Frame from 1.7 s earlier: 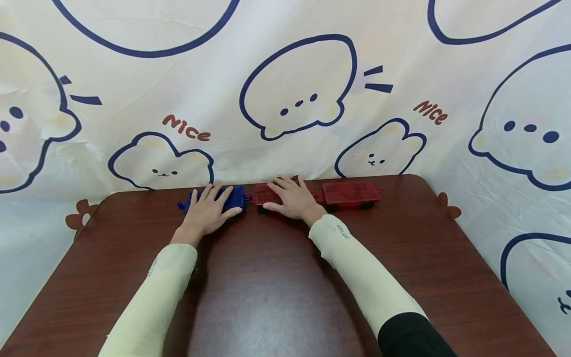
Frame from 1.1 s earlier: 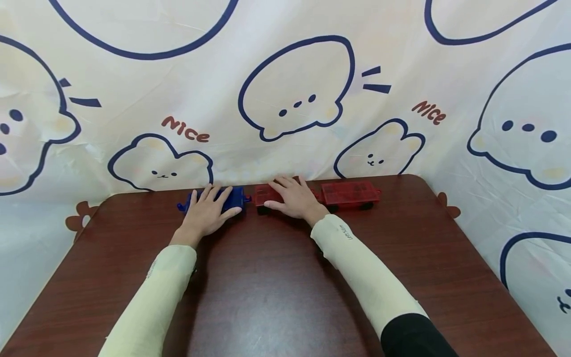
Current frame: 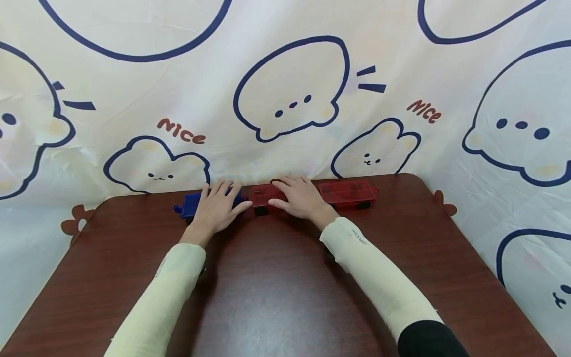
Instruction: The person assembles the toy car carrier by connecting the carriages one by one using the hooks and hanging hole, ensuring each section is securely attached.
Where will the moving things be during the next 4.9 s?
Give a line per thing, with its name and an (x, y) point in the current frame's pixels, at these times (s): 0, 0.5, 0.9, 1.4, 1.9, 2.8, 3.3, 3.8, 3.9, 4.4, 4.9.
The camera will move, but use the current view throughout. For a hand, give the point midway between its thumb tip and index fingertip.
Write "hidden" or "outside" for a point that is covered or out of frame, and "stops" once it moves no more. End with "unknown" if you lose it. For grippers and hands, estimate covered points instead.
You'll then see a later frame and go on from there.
left hand: (241, 193) (246, 193) (252, 191) (263, 190) (271, 191) (278, 193) (283, 192) (286, 192) stops
right hand: (265, 192) (272, 190) (280, 188) (295, 183) (308, 184) (316, 189) stops

